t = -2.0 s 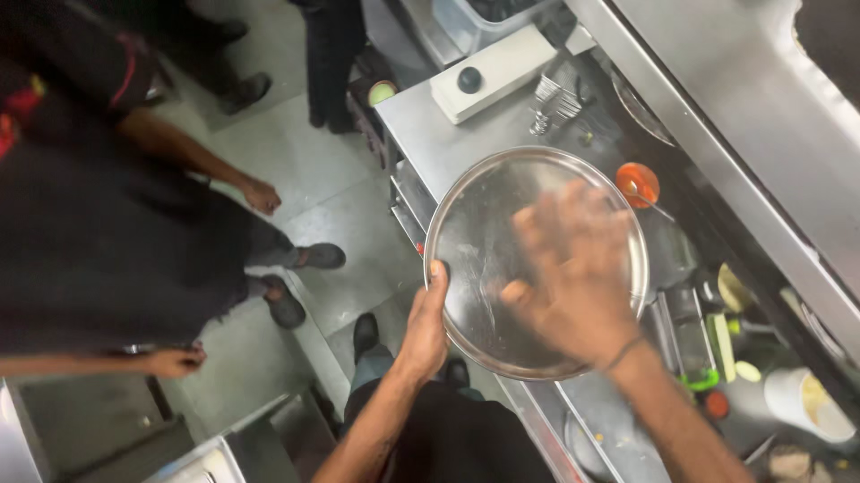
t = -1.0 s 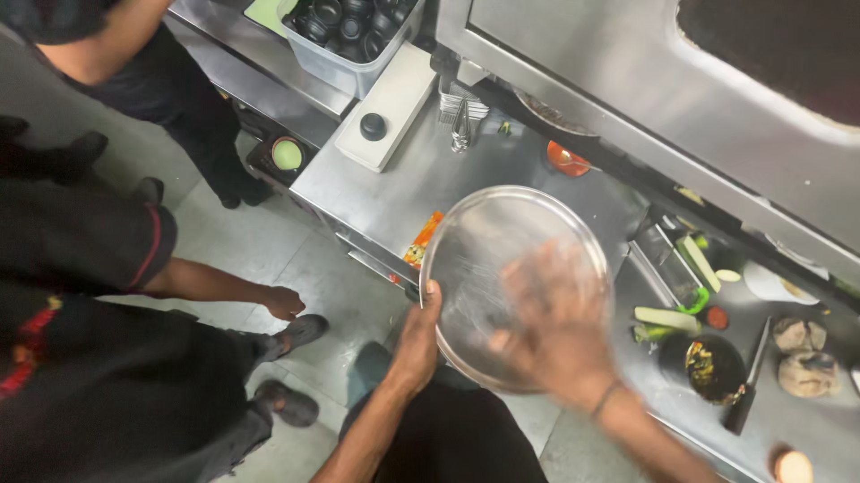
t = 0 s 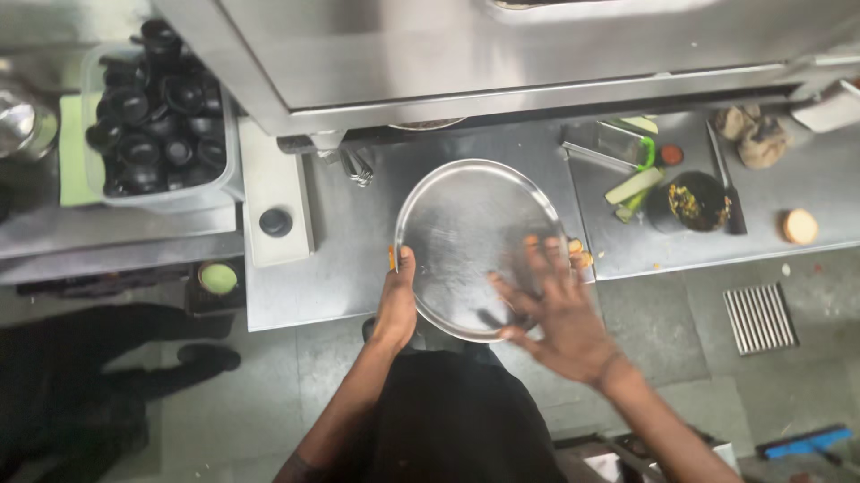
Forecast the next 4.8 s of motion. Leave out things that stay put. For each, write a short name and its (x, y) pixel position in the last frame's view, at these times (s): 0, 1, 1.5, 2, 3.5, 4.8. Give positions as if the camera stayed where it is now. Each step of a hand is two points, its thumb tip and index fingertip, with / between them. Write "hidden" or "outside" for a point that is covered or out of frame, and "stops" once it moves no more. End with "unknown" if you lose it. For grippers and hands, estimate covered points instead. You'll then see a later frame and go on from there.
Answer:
round steel tray: (481, 250) (513, 163) (513, 156) (539, 154) stops
stuffed zucchini roll: hidden (566, 246) (566, 246) (566, 246) (582, 246) (542, 174)
left hand: (403, 247)/(407, 254) (472, 155)/(470, 172) (475, 146)/(446, 144) (552, 236)/(544, 224) (591, 241)/(580, 249) (558, 231)/(517, 203)
right hand: (497, 341)/(490, 285) (653, 244)/(656, 225) (621, 242)/(617, 228) (607, 239)/(606, 225) (597, 220)/(591, 222) (546, 166)/(541, 161)

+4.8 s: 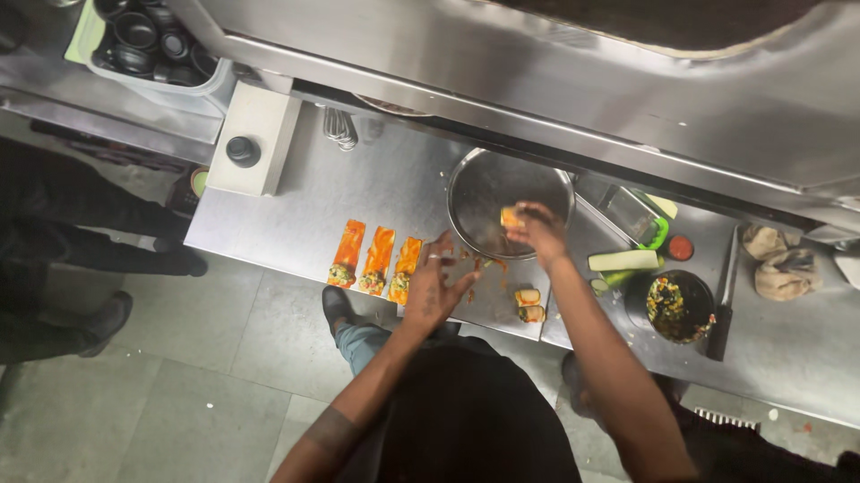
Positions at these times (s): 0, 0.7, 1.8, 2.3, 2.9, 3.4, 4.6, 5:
stuffed zucchini roll: (511, 217) (500, 172) stops
stuffed zucchini roll: (528, 297) (528, 297) (532, 286) (529, 288) (524, 275) (506, 200) (502, 187) (502, 187)
left hand: (478, 278)/(451, 233) (466, 290)/(453, 268) (519, 299)/(521, 278) (520, 294)/(522, 267) (505, 294)/(493, 262) (471, 301)/(453, 270) (523, 329)/(517, 303) (522, 313)/(524, 298)
right hand: (519, 212)/(518, 205) (532, 185)/(529, 176) (535, 295)/(533, 278) (529, 299)/(527, 273) (519, 284)/(523, 265) (502, 212)/(504, 187) (554, 304)/(546, 287) (539, 309)/(536, 296)

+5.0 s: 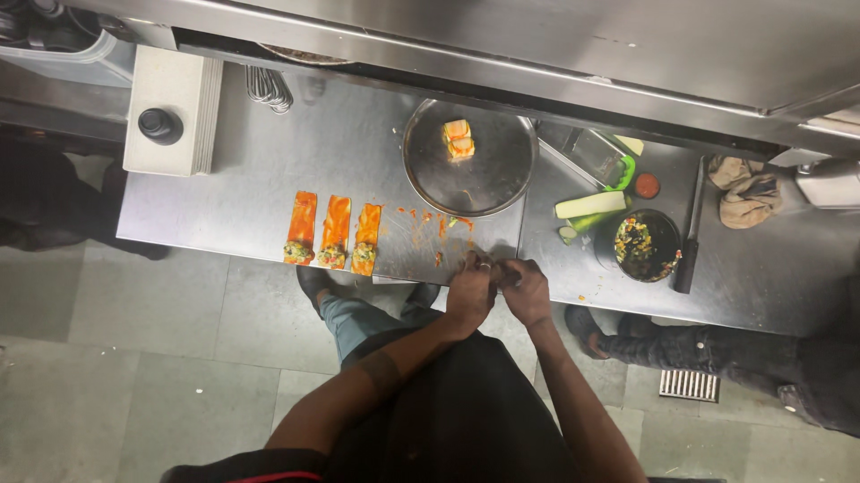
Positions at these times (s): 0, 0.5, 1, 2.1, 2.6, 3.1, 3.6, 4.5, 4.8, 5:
stuffed zucchini roll: (500, 274) (498, 272) (499, 277) (465, 161) (428, 170) stops
sauced zucchini strip with filling: (367, 239) (367, 239) (367, 239) (367, 239) (367, 239) (358, 234) (353, 242) (360, 236) (345, 212) (345, 216)
left hand: (490, 282)/(490, 266) (492, 287)/(491, 267) (489, 286)/(493, 262) (407, 271)/(380, 245) (346, 291)/(339, 275) (337, 286)/(341, 274) (337, 281)/(340, 270) (361, 226)/(358, 225) (344, 215)/(338, 215) (336, 210)/(339, 209)
right hand: (507, 275)/(503, 262) (499, 286)/(501, 263) (500, 287)/(502, 266) (471, 156)/(473, 153) (449, 212)/(450, 200) (355, 274)/(354, 265) (356, 271)/(354, 264) (357, 261)/(353, 234) (347, 240)/(346, 217) (347, 241)/(343, 222)

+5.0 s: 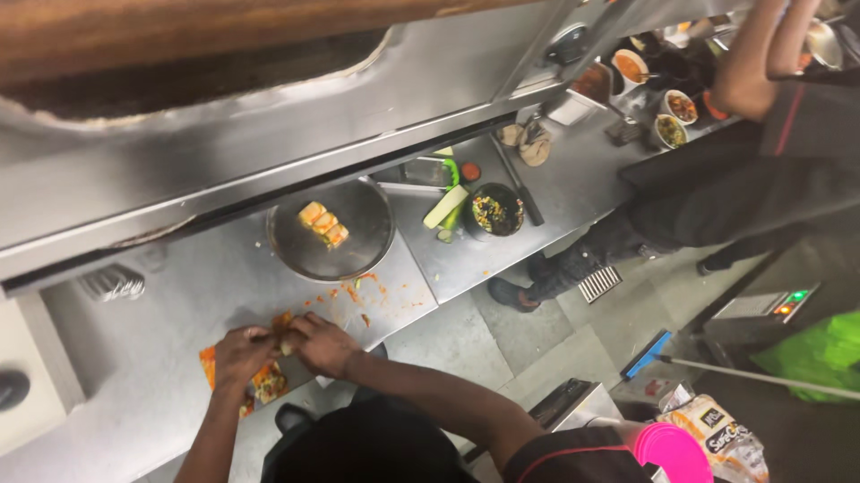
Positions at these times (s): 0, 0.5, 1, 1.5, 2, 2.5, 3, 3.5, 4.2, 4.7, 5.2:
sauced zucchini strip with filling: (285, 338) (314, 346) (316, 346) (315, 346) (314, 347) (311, 347) (307, 345) (310, 345) (297, 339) (296, 329) (306, 330)
left hand: (274, 338)/(276, 337) (307, 360)/(303, 343) (314, 358)/(304, 347) (309, 356)/(306, 347) (316, 358)/(306, 349) (318, 355)/(304, 350) (314, 349)/(302, 351) (307, 356)/(299, 337) (298, 349)/(294, 334) (301, 344)/(298, 325) (308, 325)/(312, 322)
right hand: (303, 354)/(289, 342) (323, 357)/(308, 340) (325, 354)/(317, 335) (326, 353)/(318, 334) (330, 365)/(323, 326) (322, 357)/(311, 343) (318, 361)/(307, 343) (317, 354)/(304, 338) (310, 350)/(298, 326) (309, 337)/(306, 324) (307, 317)/(314, 309)

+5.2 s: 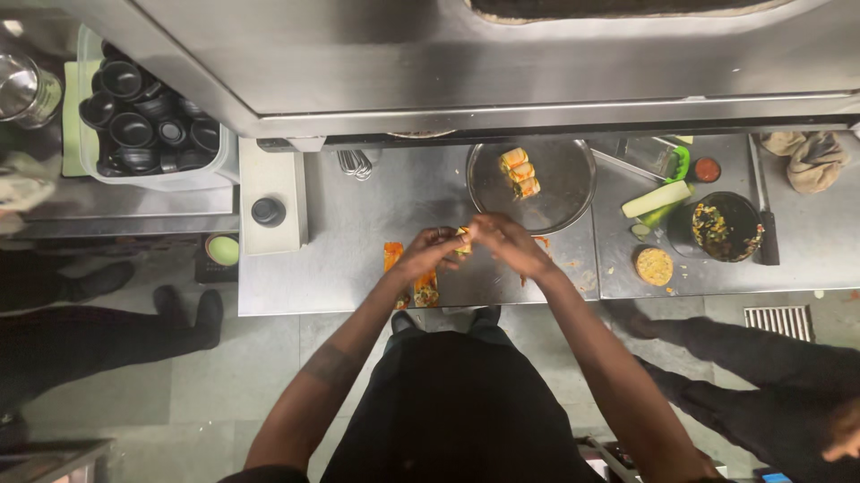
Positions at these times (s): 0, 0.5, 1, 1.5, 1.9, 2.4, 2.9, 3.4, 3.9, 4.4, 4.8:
sauced zucchini strip with filling: (464, 241) (513, 246) (547, 245) (575, 243) (573, 244) (571, 207) (545, 141) (547, 141) (556, 143) stops
sauced zucchini strip with filling: (426, 284) (426, 284) (426, 284) (426, 284) (426, 284) (426, 284) (426, 284) (426, 284) (426, 284) (446, 265) (446, 264)
left hand: (466, 238)/(467, 237) (508, 242)/(516, 250) (548, 242)/(549, 254) (585, 239)/(583, 246) (602, 259)/(574, 244) (598, 242)/(553, 212) (535, 277)/(500, 262) (520, 278)/(501, 270) (446, 309)/(435, 298) (430, 311)/(430, 299) (430, 311)/(432, 297)
right hand: (471, 231)/(475, 226) (498, 269)/(515, 227) (547, 263)/(553, 229) (583, 260)/(591, 228) (604, 246)/(586, 235) (594, 201)/(580, 193) (557, 134)/(557, 134) (562, 129)/(561, 141) (504, 273)/(505, 262) (455, 305)/(455, 297) (453, 301)/(452, 296)

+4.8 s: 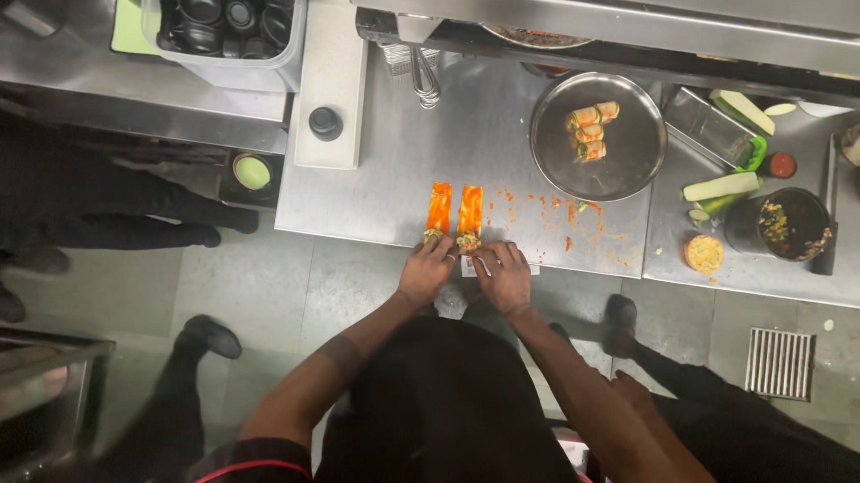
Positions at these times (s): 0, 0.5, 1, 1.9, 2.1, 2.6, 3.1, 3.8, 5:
left hand: (447, 267)/(452, 252) (449, 263)/(454, 249) (451, 245)/(450, 237) (458, 208)/(458, 205) (459, 206)/(458, 202) (457, 206)/(455, 207) (456, 211)/(451, 201) (457, 229)/(457, 219) (458, 212)/(459, 206)
right hand: (475, 260)/(476, 255) (475, 257)/(476, 254) (476, 244)/(478, 237) (471, 233)/(476, 211) (469, 237)/(471, 208) (467, 234)/(467, 211) stops

